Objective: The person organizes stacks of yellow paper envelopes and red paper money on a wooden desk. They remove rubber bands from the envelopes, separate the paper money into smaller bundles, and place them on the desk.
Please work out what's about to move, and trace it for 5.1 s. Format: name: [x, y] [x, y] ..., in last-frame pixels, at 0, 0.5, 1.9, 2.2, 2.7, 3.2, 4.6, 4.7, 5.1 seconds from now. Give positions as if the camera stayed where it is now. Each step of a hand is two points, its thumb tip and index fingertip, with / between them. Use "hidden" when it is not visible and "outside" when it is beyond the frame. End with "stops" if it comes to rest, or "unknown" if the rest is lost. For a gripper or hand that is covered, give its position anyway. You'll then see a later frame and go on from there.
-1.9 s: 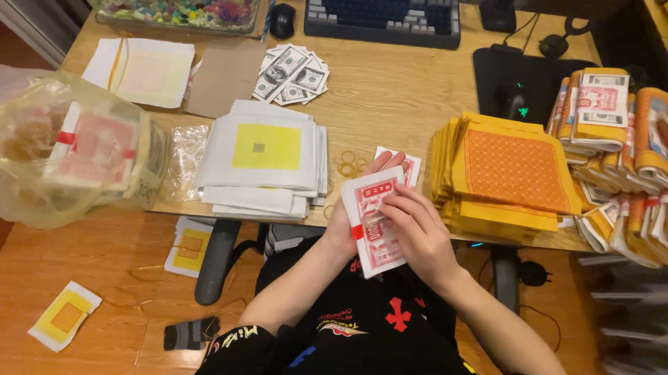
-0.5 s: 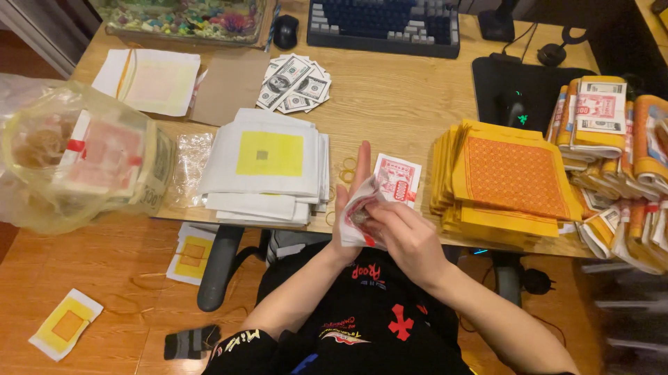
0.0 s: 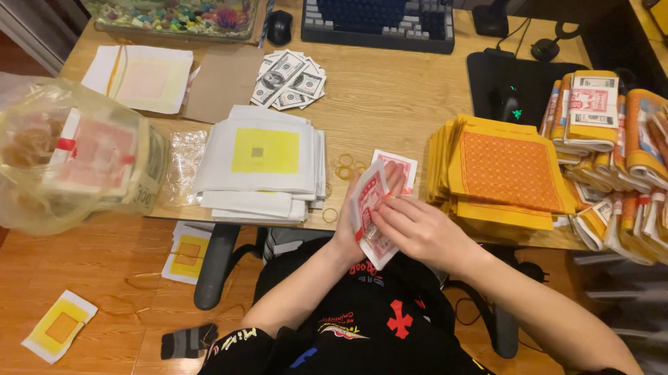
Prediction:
stack of red paper money with red band: [373, 216] [365, 205] [358, 202] [359, 201] [360, 195] [375, 170] [383, 190] stops
small clear bottle with red-orange end: hidden hidden [354, 198] [360, 197] [361, 193] [373, 166] hidden hidden hidden
left hand: [350, 174]/[392, 163] [343, 177]/[365, 142] [331, 169]/[358, 147] [338, 170]/[367, 153] [345, 159]/[362, 143] [344, 159]/[382, 162] [373, 179]/[372, 190] stops
right hand: [380, 225]/[375, 220] [367, 212]/[367, 202] [364, 206]/[362, 199] [365, 210]/[367, 200] [361, 209]/[368, 197] [369, 178]/[378, 163] [407, 165]/[421, 156] [411, 163]/[422, 159] [418, 165]/[421, 166]

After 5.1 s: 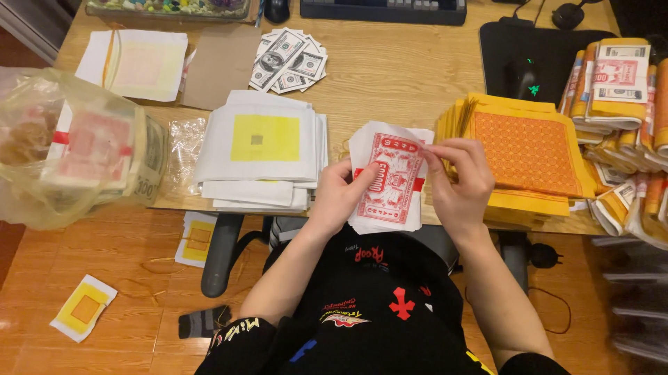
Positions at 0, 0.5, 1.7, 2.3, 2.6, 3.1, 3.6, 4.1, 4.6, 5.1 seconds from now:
stack of red paper money with red band: [389, 177] [395, 176] [431, 204] [431, 198] [430, 202] [414, 208] [422, 199] [419, 202] [422, 197] [424, 196]
left hand: [377, 166]/[376, 178] [380, 166]/[381, 175] [410, 192]/[417, 178] [399, 183]/[397, 173] [409, 191]/[402, 165] [393, 172]/[378, 154] [401, 178]/[409, 169] [397, 174]/[397, 175] [388, 167]/[397, 164] [398, 176]/[398, 164]
right hand: [425, 149]/[428, 150] [409, 169]/[421, 142] [433, 186]/[426, 181] [440, 185]/[432, 178] [437, 187]/[429, 178] [426, 193]/[417, 186] [432, 185]/[425, 180] [428, 185]/[423, 179] [436, 180]/[427, 174] [439, 179]/[429, 174]

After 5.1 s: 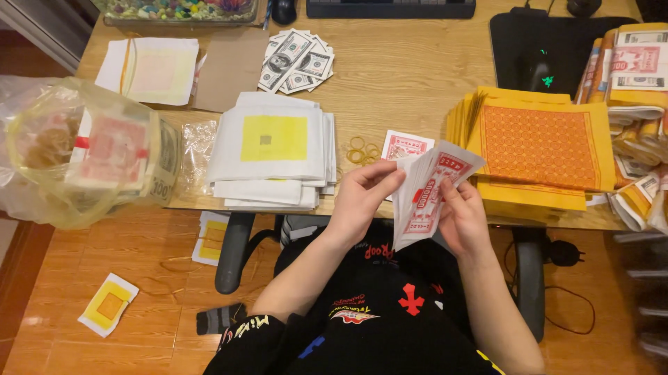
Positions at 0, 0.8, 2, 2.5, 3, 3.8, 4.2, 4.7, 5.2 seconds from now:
stack of red paper money with red band: [430, 194] [429, 195] [427, 196] [424, 197] [429, 191] [396, 192] [374, 167] [289, 119] [362, 125]
small bundle of red paper money: hidden hidden hidden hidden [452, 185] [418, 150] [408, 102] [412, 55] [377, 63]
left hand: [403, 174]/[402, 163] [407, 175]/[410, 167] [391, 173]/[397, 162] [405, 177]/[399, 178] [423, 199]/[429, 185] [394, 194]/[391, 177] [379, 170]/[364, 152] [283, 129]/[281, 120] [360, 107]/[350, 117]
right hand: [445, 177]/[436, 172] [445, 178]/[434, 172] [443, 178]/[434, 173] [442, 180]/[433, 173] [454, 180]/[448, 166] [453, 144]/[454, 133] [443, 102]/[443, 94] [441, 44]/[443, 43] [393, 40]/[396, 42]

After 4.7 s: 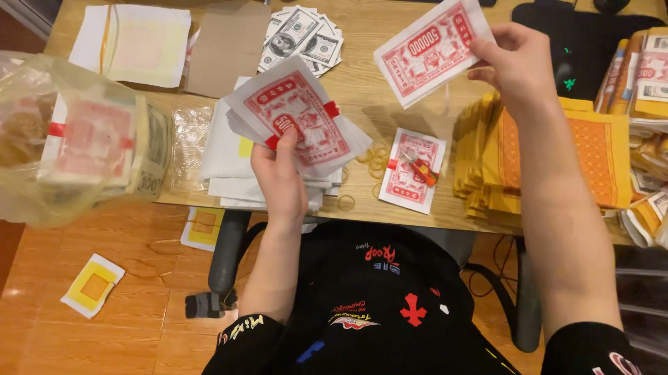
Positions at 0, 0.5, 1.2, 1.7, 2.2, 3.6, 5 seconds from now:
stack of red paper money with red band: [297, 118] [376, 127] [361, 110] [368, 106] [382, 83] [361, 208] [364, 206]
small bundle of red paper money: [433, 49] [390, 56] [375, 56] stops
small white paper scrap: hidden hidden hidden [430, 67] [459, 62] hidden [485, 254]
left hand: [291, 129]/[289, 117] [376, 107]/[363, 116] [386, 98]/[369, 85] [390, 92]/[374, 83] [386, 61]/[374, 70] [348, 189]/[377, 176] [352, 187]/[380, 174]
right hand: [470, 41]/[473, 40] [412, 28]/[415, 31] [419, 60]/[419, 69] [442, 57]/[437, 68] [473, 47]/[476, 54] [478, 250]/[467, 235] [486, 252]/[480, 243]

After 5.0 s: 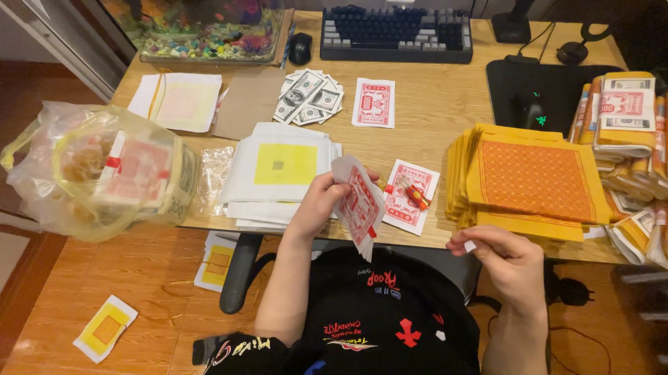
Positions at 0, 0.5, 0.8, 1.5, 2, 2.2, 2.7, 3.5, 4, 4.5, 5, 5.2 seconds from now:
left hand: [348, 189]/[372, 179] [351, 188]/[374, 179] [353, 188]/[374, 180] [354, 188]/[376, 181] [367, 187]/[371, 192] stops
right hand: [470, 244]/[463, 236] [463, 257]/[474, 260] [464, 246]/[466, 244] [461, 249]/[463, 249] [464, 237]/[460, 234] [463, 234]/[458, 228] [476, 226]/[476, 226] [478, 223]/[471, 222] [464, 234]/[460, 227] [471, 225]/[466, 220] [472, 224]/[469, 210] [469, 224]/[462, 205]

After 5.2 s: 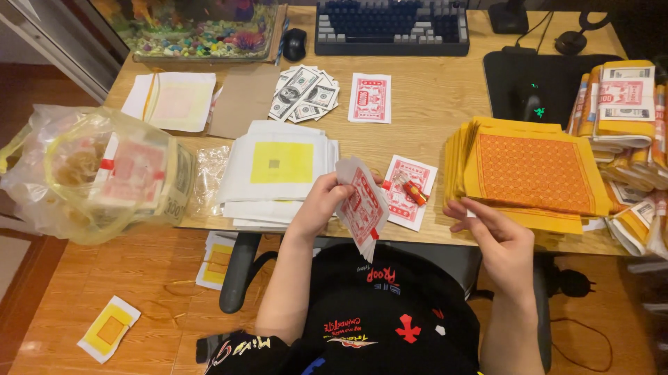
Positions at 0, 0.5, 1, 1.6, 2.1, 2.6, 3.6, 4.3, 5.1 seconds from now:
stack of red paper money with red band: [362, 206] [363, 208] [363, 208] [365, 205] [364, 208] [367, 205] [382, 180] [392, 180] [406, 197]
left hand: [365, 185]/[366, 192] [355, 188]/[378, 181] [357, 189]/[379, 182] [371, 184]/[374, 190] [354, 190]/[374, 184] [352, 187]/[360, 189] [367, 171]/[370, 182] [375, 170]/[377, 186] [372, 178]/[378, 170]
right hand: [466, 220]/[460, 200] [464, 224]/[463, 218] [480, 210]/[470, 205] [449, 224]/[447, 218] [458, 217]/[448, 209] [479, 227]/[480, 228] [209, 284]/[210, 285] [382, 176]/[397, 181] [403, 188]/[401, 179]

